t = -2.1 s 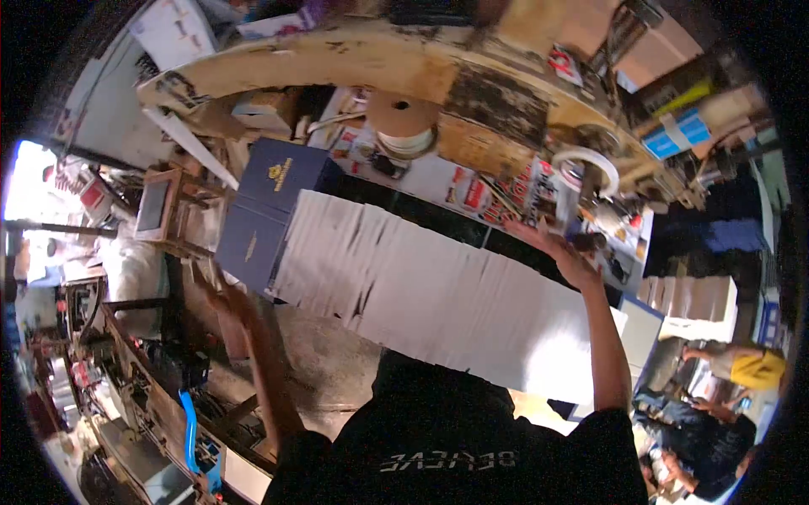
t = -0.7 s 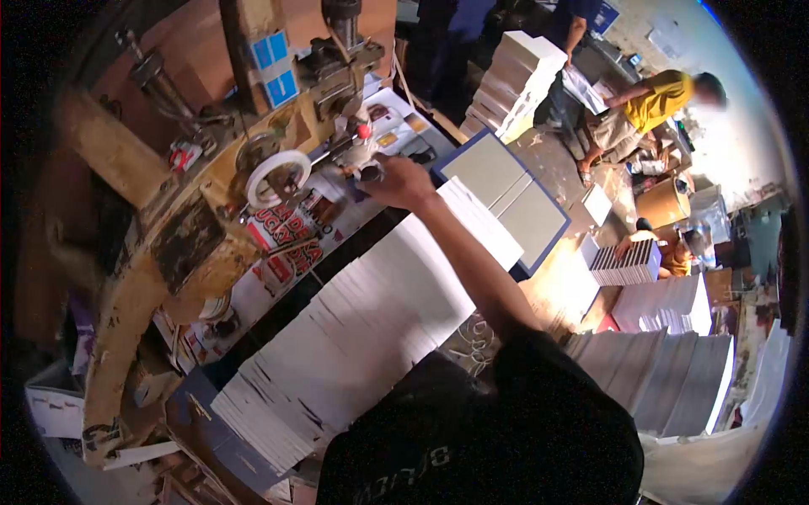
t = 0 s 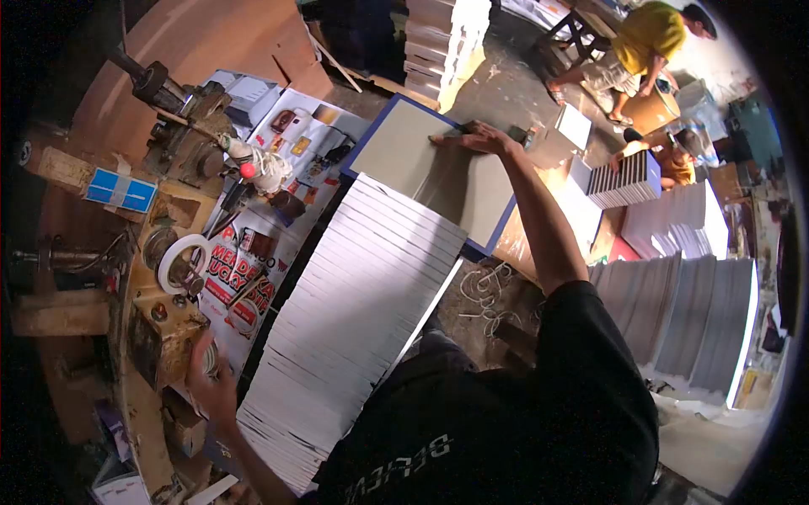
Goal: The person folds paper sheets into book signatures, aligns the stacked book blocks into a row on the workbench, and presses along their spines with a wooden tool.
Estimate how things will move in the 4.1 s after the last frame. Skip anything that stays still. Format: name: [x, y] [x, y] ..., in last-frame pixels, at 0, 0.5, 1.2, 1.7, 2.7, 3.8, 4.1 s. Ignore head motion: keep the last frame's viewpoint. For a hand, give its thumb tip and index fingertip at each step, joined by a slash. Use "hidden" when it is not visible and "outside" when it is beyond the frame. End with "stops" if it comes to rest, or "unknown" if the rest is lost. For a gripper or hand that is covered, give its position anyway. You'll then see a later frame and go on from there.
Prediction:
dark brown wooden block: [287, 206] [283, 194] [483, 266] [477, 280] [454, 307] [428, 322] [444, 325]
left hand: [218, 349]/[208, 336] [298, 191]/[283, 175] [406, 202]/[401, 177] [370, 210]/[359, 178] [340, 224]/[343, 209] [314, 245]/[318, 224] [314, 246]/[321, 224]
right hand: [458, 147]/[441, 144] [461, 141]/[474, 111] [487, 261]/[478, 255] [487, 280]/[474, 271] [458, 317]/[452, 298] [444, 331]/[428, 323] [449, 329]/[431, 321]

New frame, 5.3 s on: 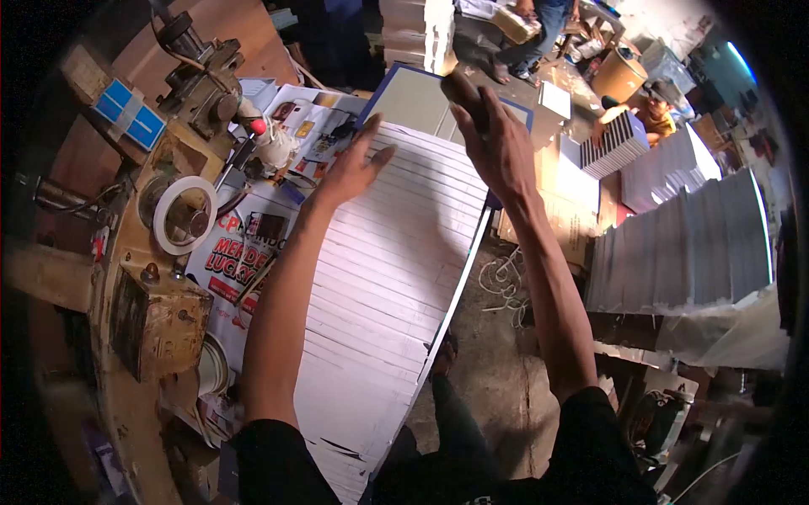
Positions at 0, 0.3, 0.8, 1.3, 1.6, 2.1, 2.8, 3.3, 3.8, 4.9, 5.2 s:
dark brown wooden block: [465, 98] [394, 108] [488, 196] [487, 310] [462, 321] [469, 313] [450, 367] [436, 390] [432, 381] [416, 406] [419, 401]
left hand: [389, 152]/[376, 114] [386, 153]/[358, 117] [348, 171]/[355, 161] [295, 236]/[323, 236] [294, 233]/[323, 232] [284, 238]/[324, 237] [285, 284]/[297, 264] [261, 298]/[291, 288] [261, 313]/[297, 299] [292, 338]/[294, 302] [294, 338]/[299, 303]
right hand: [458, 114]/[481, 94] [400, 126]/[404, 99] [481, 218]/[503, 189] [485, 314]/[482, 296] [469, 330]/[471, 310] [474, 320]/[474, 297] [458, 376]/[463, 349] [443, 399]/[449, 371] [440, 395]/[444, 371] [430, 417]/[427, 394] [433, 411]/[431, 389]

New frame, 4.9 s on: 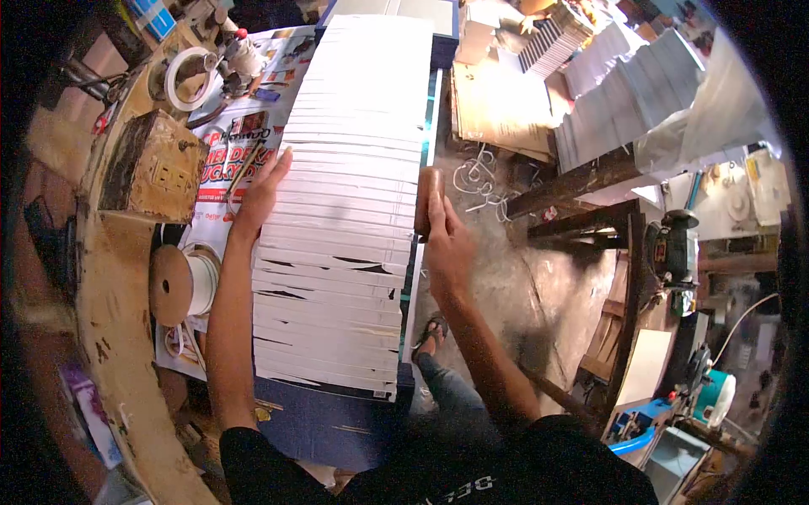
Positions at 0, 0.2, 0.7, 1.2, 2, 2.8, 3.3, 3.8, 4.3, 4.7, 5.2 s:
dark brown wooden block: [427, 201] [428, 198] [453, 241] [422, 275] [445, 344] [409, 385] [411, 366] [419, 348] [423, 359] [382, 399] [387, 392]
left hand: [289, 159]/[286, 145] [290, 161]/[290, 146] [262, 198]/[267, 184] [254, 224]/[271, 212] [263, 297]/[259, 266] [272, 311]/[251, 274] [272, 315]/[248, 275] [268, 313]/[252, 273] [244, 306]/[243, 274] [176, 317]/[171, 277] [237, 356]/[212, 321]
right hand: [444, 198]/[434, 192] [445, 193]/[436, 190] [455, 241]/[452, 230] [431, 278]/[431, 265] [448, 350]/[448, 339] [405, 396]/[421, 373] [413, 376]/[421, 358] [422, 355]/[428, 336] [424, 369]/[438, 346] [378, 411]/[391, 387] [380, 410]/[408, 375]

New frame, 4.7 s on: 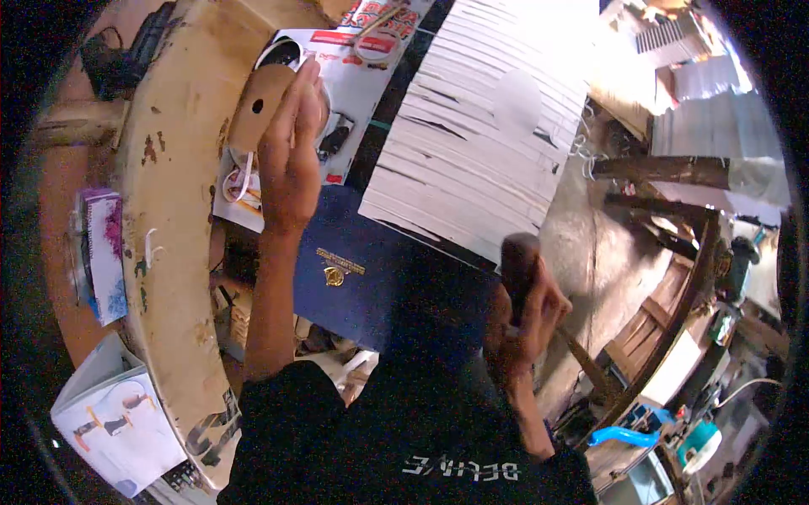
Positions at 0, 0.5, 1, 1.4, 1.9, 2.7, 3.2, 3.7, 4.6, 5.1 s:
dark brown wooden block: [520, 274] [547, 260] [542, 253] [580, 339] [567, 214] [344, 175] [342, 184] [355, 175] [371, 93] [400, 65]
left hand: [311, 92]/[311, 57] [366, 173]/[334, 131] [397, 208]/[376, 173] [396, 208]/[370, 178] [400, 212]/[374, 179] [486, 309]/[464, 273] [521, 292]/[480, 316] [534, 253]/[498, 293] [563, 218]/[518, 269] [573, 185]/[538, 229]
right hand: [505, 290]/[540, 260] [532, 280]/[575, 245] [537, 270]/[563, 238] [585, 347]/[581, 328] [589, 232]/[584, 194] [335, 166]/[333, 169] [328, 178]/[327, 180] [344, 163]/[339, 168] [371, 80]/[352, 88] [404, 51]/[392, 64]

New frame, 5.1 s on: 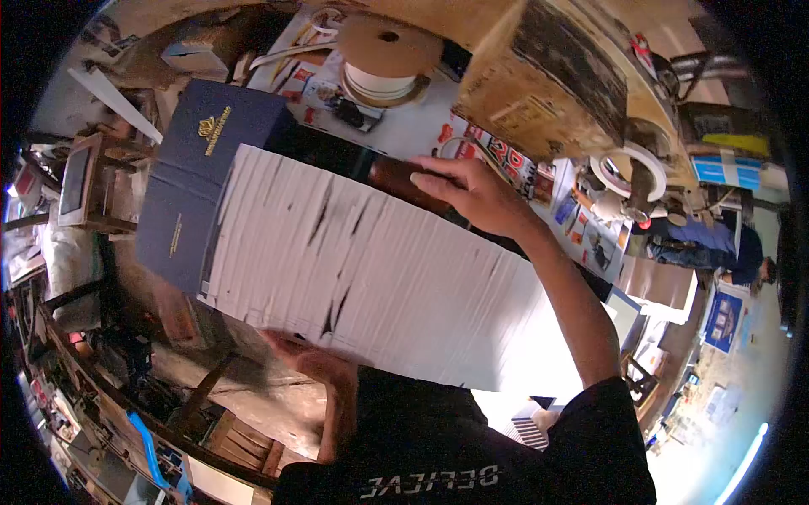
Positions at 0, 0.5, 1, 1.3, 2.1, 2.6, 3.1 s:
dark brown wooden block: [407, 182] [496, 225] [535, 240] [549, 256] [602, 288] [633, 297] [622, 319]
left hand: [284, 358]/[259, 324] [348, 370]/[313, 337] [409, 372]/[375, 342] [429, 371]/[395, 342] [464, 365]/[435, 342] unknown
right hand: [418, 186]/[414, 173] [510, 232]/[494, 202] [543, 251]/[528, 221] [562, 258]/[545, 230] [611, 291]/[598, 271] [638, 306]/[638, 281] [619, 331]/[633, 315]

